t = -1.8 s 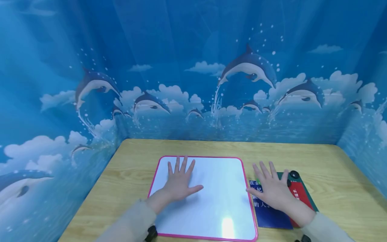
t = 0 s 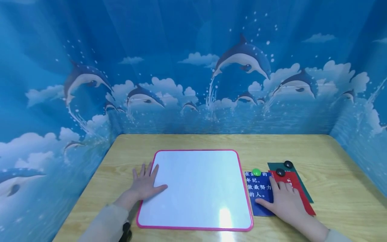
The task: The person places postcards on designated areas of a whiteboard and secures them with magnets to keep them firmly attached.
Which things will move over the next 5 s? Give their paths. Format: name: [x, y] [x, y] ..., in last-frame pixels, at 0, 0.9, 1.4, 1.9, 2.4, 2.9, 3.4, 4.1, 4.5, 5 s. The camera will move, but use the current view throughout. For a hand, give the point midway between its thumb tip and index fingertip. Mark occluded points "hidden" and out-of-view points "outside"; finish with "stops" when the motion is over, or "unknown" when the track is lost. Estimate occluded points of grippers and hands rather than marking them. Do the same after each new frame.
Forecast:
blue postcard: [261, 193] [262, 191] [263, 189] [267, 189] [275, 188] [278, 184] [270, 183] [238, 186] [230, 187] [229, 188]
green round magnet: [256, 172] [256, 172] [253, 169] [257, 168] [246, 165] stops
right hand: [263, 191] [272, 174] [274, 178] [278, 177] [285, 174] [288, 171] [280, 171] [248, 175] [241, 176] [243, 176]

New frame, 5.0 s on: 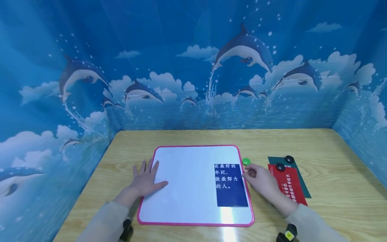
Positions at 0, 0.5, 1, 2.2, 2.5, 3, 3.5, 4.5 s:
right hand: [244, 172] [249, 170] [254, 169] [255, 169] [253, 164] [250, 162] [249, 162] [247, 161]

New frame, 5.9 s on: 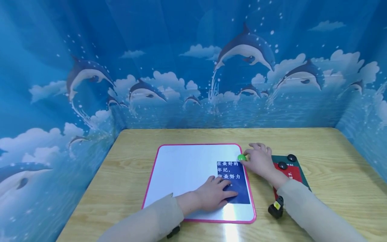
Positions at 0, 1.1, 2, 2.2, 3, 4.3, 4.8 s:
green round magnet: [242, 158] [230, 162] stops
right hand: [242, 158] [230, 163] [234, 159] [236, 161] [249, 169] [292, 177] [293, 175]

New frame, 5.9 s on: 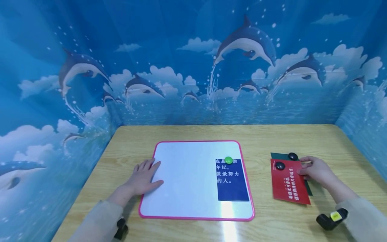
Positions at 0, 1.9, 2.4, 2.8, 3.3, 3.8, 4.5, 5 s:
red postcard: [290, 181] [295, 173] [289, 172] [274, 171] [243, 172] [223, 171] [204, 173] [202, 176]
black round magnet: [280, 166] [269, 163] stops
right hand: [300, 166] [306, 157] [297, 153] [285, 154] [255, 153] [236, 153] [216, 155] [215, 158]

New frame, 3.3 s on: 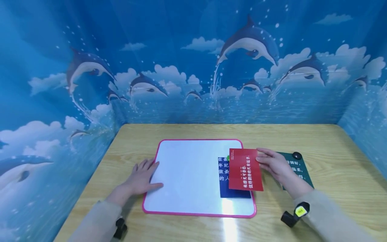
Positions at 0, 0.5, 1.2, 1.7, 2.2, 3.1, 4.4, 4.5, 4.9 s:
red postcard: [245, 169] [226, 169] [207, 171] [204, 173] stops
right hand: [257, 151] [239, 151] [219, 153] [217, 156] [218, 153] [233, 149] [264, 157] [267, 157] [271, 160]

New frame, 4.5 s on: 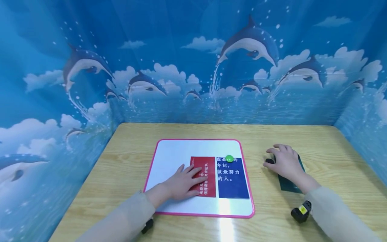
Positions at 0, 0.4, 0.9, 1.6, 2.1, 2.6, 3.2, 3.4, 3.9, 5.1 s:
black round magnet: [270, 161] [270, 162] [269, 162] [266, 159] [255, 154] [231, 154] [219, 154] [216, 155] [209, 155] hidden
right hand: [266, 158] [270, 161] [269, 162] [266, 160] [254, 155] [230, 155] [217, 156] [215, 156] [207, 156] unknown

